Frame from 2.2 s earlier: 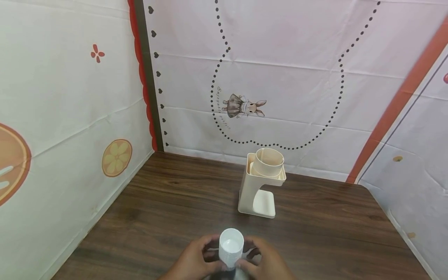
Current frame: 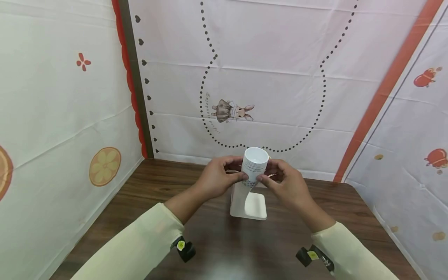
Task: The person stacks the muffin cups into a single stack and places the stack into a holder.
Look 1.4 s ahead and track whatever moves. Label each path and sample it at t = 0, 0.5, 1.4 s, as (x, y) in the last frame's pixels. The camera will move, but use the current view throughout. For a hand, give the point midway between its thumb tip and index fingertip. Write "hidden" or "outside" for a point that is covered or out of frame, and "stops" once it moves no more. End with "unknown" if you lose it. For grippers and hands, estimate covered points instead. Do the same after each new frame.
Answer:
stack of white paper muffin cups: (254, 166) (256, 151) hidden
left hand: (245, 169) (248, 154) unknown
right hand: (258, 172) (261, 157) unknown

